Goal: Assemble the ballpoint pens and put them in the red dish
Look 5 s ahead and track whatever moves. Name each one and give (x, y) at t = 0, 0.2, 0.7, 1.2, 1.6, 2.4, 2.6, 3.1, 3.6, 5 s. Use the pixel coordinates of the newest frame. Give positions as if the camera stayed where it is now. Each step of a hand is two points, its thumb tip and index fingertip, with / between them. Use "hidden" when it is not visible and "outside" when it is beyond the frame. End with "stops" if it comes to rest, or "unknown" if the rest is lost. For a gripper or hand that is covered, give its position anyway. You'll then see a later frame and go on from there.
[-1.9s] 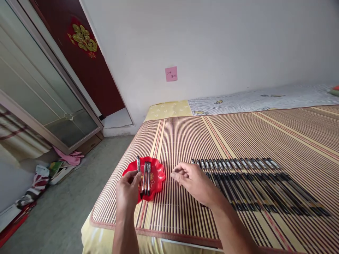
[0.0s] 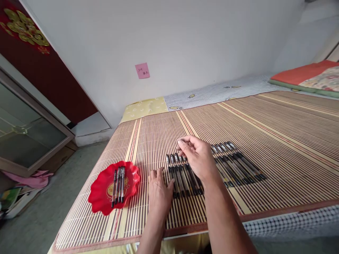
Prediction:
clear pen barrel with black grip: hidden (163, 178) (156, 178) (150, 179) (150, 180) (148, 185) (151, 187) (155, 187) (155, 187) (152, 187)
thin black ink refill: hidden hidden hidden (172, 183) (164, 176) (156, 171) (158, 173) (170, 152) (168, 155) hidden
left hand: (169, 179)/(164, 168) (164, 181)/(163, 170) (158, 180)/(157, 169) (153, 179)/(152, 167) (151, 175)/(151, 170) (161, 178)/(158, 181) (163, 179)/(159, 182) (158, 174)/(168, 175) (159, 177)/(165, 176) (154, 178)/(159, 176)
right hand: (178, 141)/(176, 143) (179, 143)/(175, 145) (177, 163)/(170, 167) (173, 165)/(170, 169) (169, 179)/(167, 180) (157, 156)/(157, 161) (156, 158)/(156, 161) (179, 139)/(178, 141) (176, 140)/(175, 141) (162, 149)/(158, 149)

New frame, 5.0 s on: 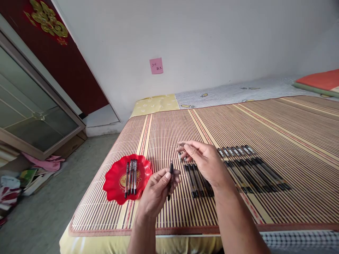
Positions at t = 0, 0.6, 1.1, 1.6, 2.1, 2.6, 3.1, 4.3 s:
clear pen barrel with black grip: (170, 182) (172, 183) (172, 183) (172, 182) (172, 182) (172, 182) (159, 178) (159, 177)
clear and black pen cap: hidden hidden hidden hidden hidden hidden (183, 158) (173, 153)
left hand: (173, 173)/(177, 171) (175, 172)/(180, 175) (175, 172)/(179, 175) (175, 172)/(179, 175) (175, 174)/(176, 176) (179, 172)/(173, 176) (163, 167)/(162, 170) (166, 171)/(162, 174)
right hand: (183, 145)/(177, 144) (172, 160)/(167, 162) (173, 161)/(170, 162) (172, 159)/(174, 162) (172, 159)/(169, 161) (167, 158)/(171, 165) (189, 160)/(179, 158) (176, 148)/(176, 142)

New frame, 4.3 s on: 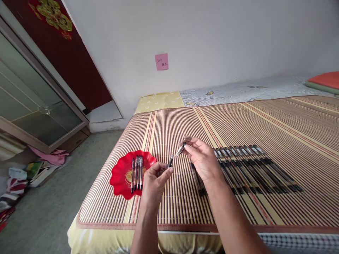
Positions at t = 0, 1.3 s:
clear pen barrel with black grip: (166, 174) (126, 172)
clear and black pen cap: (180, 150) (127, 159)
left hand: (174, 167)/(169, 170) (129, 165)/(126, 167)
right hand: (184, 144)/(184, 138) (177, 151)/(174, 147)

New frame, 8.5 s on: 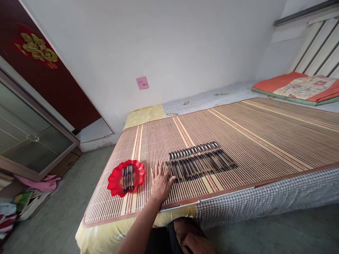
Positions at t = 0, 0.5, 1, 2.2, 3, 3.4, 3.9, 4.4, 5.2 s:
clear pen barrel with black grip: hidden (165, 173) (159, 175) (159, 169) (158, 188) (157, 207) (167, 226) (163, 239) outside
thin black ink refill: hidden hidden (163, 175) (163, 173) (165, 195) (167, 219) (179, 250) (192, 221) (191, 211)
left hand: (173, 176)/(171, 167) (171, 180)/(170, 172) (158, 177)/(155, 173) (165, 170)/(160, 168) unknown

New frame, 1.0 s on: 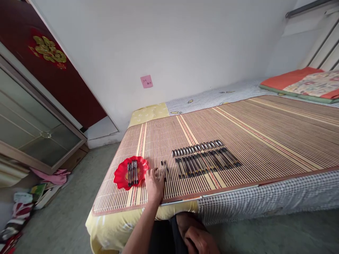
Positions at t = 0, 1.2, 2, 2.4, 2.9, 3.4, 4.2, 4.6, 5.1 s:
clear pen barrel with black grip: (163, 171) (163, 165) (162, 182) (161, 200) (170, 217) (165, 227) (169, 241) (170, 243) (168, 239)
thin black ink refill: (166, 171) (166, 170) (168, 189) (170, 210) (180, 237) (193, 211) (193, 202) (197, 206) hidden
left hand: (161, 173)/(158, 169) (168, 167)/(163, 165) unknown
right hand: (189, 239)/(189, 245) (190, 236)/(190, 243) (188, 237)/(189, 244) (189, 199)/(187, 207) (178, 205)/(177, 209) (206, 187)/(201, 185) (211, 180)/(206, 177) (211, 186)/(204, 179) (186, 202)/(175, 199)

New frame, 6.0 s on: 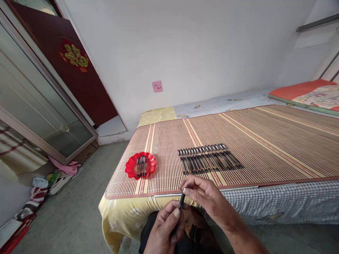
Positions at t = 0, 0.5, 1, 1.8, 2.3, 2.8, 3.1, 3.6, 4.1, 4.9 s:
clear pen barrel with black grip: (178, 212) (179, 212) (178, 211) (169, 209) (162, 207) (160, 206) (158, 208) (164, 212) (165, 211) (159, 216)
clear and black pen cap: (179, 152) (179, 152) (179, 152) (179, 152) (178, 152) (174, 159) (167, 165) (174, 174) (168, 187) (160, 197)
left hand: (180, 208)/(185, 211) (181, 208)/(186, 211) (179, 206)/(185, 209) (175, 204)/(174, 205) (164, 201)/(168, 202) (159, 199)/(165, 203) (160, 201)/(162, 204) (168, 206)/(169, 205) (169, 208)/(170, 207) (161, 209)/(162, 209)
right hand: (185, 188)/(181, 192) (185, 188)/(181, 189) (185, 186)/(177, 185) (170, 187)/(170, 192) (173, 160)/(175, 155) (177, 154)/(176, 154) (167, 168)/(166, 168) (174, 177)/(173, 166) (168, 195)/(163, 179) (175, 209)/(171, 201)

